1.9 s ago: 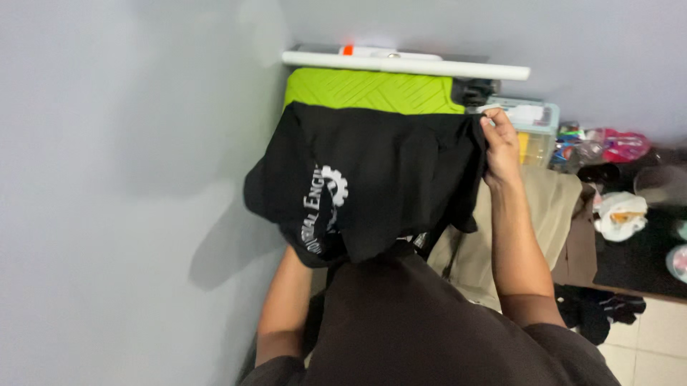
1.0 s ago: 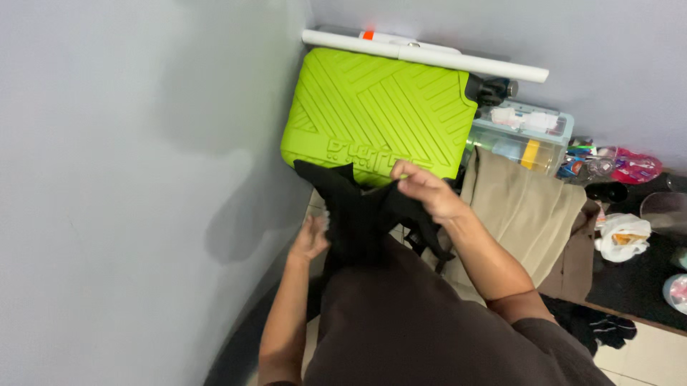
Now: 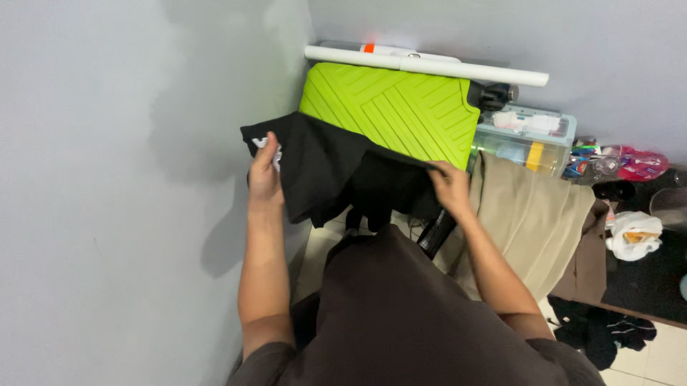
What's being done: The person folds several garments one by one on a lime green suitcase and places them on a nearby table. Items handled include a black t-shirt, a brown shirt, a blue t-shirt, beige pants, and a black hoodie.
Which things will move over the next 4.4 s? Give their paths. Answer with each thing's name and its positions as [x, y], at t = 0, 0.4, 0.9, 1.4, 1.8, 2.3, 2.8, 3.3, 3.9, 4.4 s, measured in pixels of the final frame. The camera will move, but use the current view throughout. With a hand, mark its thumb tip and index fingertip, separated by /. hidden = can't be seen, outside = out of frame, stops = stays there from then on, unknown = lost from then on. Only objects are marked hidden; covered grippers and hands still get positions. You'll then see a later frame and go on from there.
black collared shirt with printed lettering: [346, 174] [390, 170] [413, 118] [412, 106] [392, 157] [385, 167] [393, 161] [393, 155] [395, 159] [368, 157]
left hand: [269, 133]/[292, 127] [257, 120]/[280, 118] [308, 17]/[323, 22] [323, 18]/[333, 24] [302, 129]/[304, 131] [314, 148]/[314, 145] [320, 150]/[315, 138] [322, 162]/[314, 129] [318, 134]/[322, 143] [281, 197]/[284, 202]
right hand: [431, 172]/[429, 164] [512, 164]/[510, 155] [504, 59]/[515, 51] [514, 42]/[515, 34] [501, 162]/[488, 147] [410, 168]/[411, 158] [375, 156]/[369, 152] [369, 183]/[383, 159] [372, 153]/[374, 149] [401, 205]/[398, 215]

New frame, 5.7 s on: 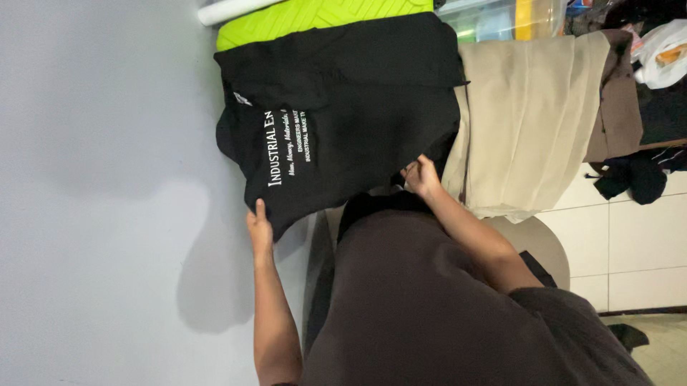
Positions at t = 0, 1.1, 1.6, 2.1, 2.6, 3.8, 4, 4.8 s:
black collared shirt with printed lettering: [343, 116] [355, 134] [360, 123] [356, 125] [349, 123] [358, 107] stops
left hand: [259, 199]/[258, 193] [240, 161]/[228, 158] [284, 123]/[254, 101] [267, 121]/[263, 103] [261, 122]/[252, 102] [277, 111]/[246, 84] [280, 112]/[252, 89] [252, 109]/[232, 98]
right hand: [413, 148]/[403, 147] [522, 176]/[531, 168] [477, 143]/[492, 135] [461, 169]/[492, 156] [470, 171]/[469, 164] [343, 138]/[346, 143] [350, 118]/[359, 127] [305, 114]/[310, 80]

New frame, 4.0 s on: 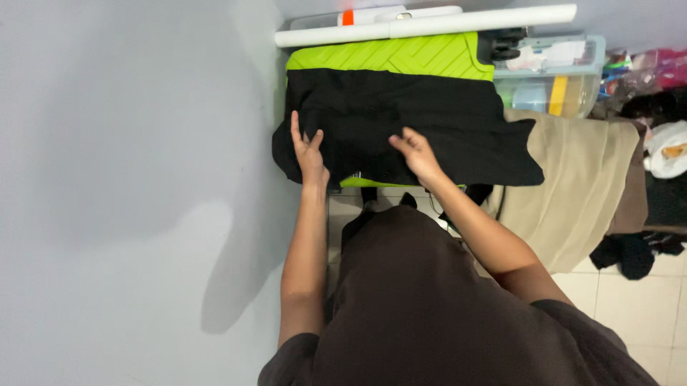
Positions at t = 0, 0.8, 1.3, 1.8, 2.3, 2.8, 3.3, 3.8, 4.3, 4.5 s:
black collared shirt with printed lettering: [399, 127] [394, 127] [396, 127] [389, 127] [395, 149] [472, 141] [476, 127] [460, 106] [456, 104] [459, 113]
left hand: [324, 134]/[296, 112] [292, 129]/[273, 119] [291, 132]/[276, 124] [266, 124]/[261, 127] [325, 158]/[310, 135] [518, 168]/[522, 145] [480, 150]/[477, 116] [427, 74]/[420, 50] [429, 59]/[417, 43] [437, 74]/[424, 61]
right hand: [391, 140]/[400, 148] [346, 135]/[353, 103] [343, 135]/[349, 104] [337, 134]/[342, 104] [366, 145]/[357, 124] [520, 153]/[504, 136] [534, 145]/[517, 131] [515, 186]/[504, 183] [481, 155]/[474, 153] [480, 153]/[474, 146]

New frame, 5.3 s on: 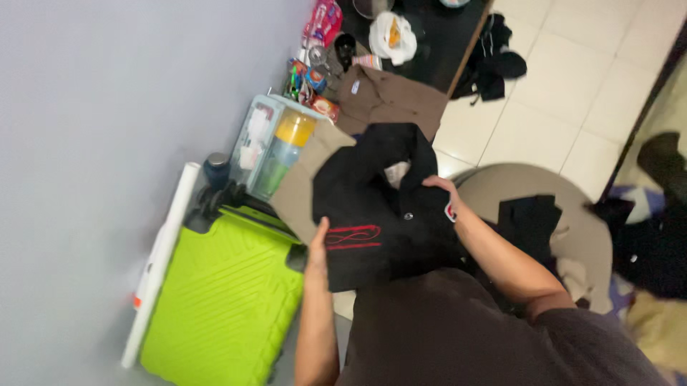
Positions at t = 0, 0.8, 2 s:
black collared shirt with printed lettering: [386, 214] [468, 134] [422, 45]
left hand: [323, 214]/[337, 208] [422, 131]/[434, 139] [427, 97]/[418, 98]
right hand: [427, 174]/[417, 176] [497, 99]/[483, 108] [455, 56]/[455, 61]

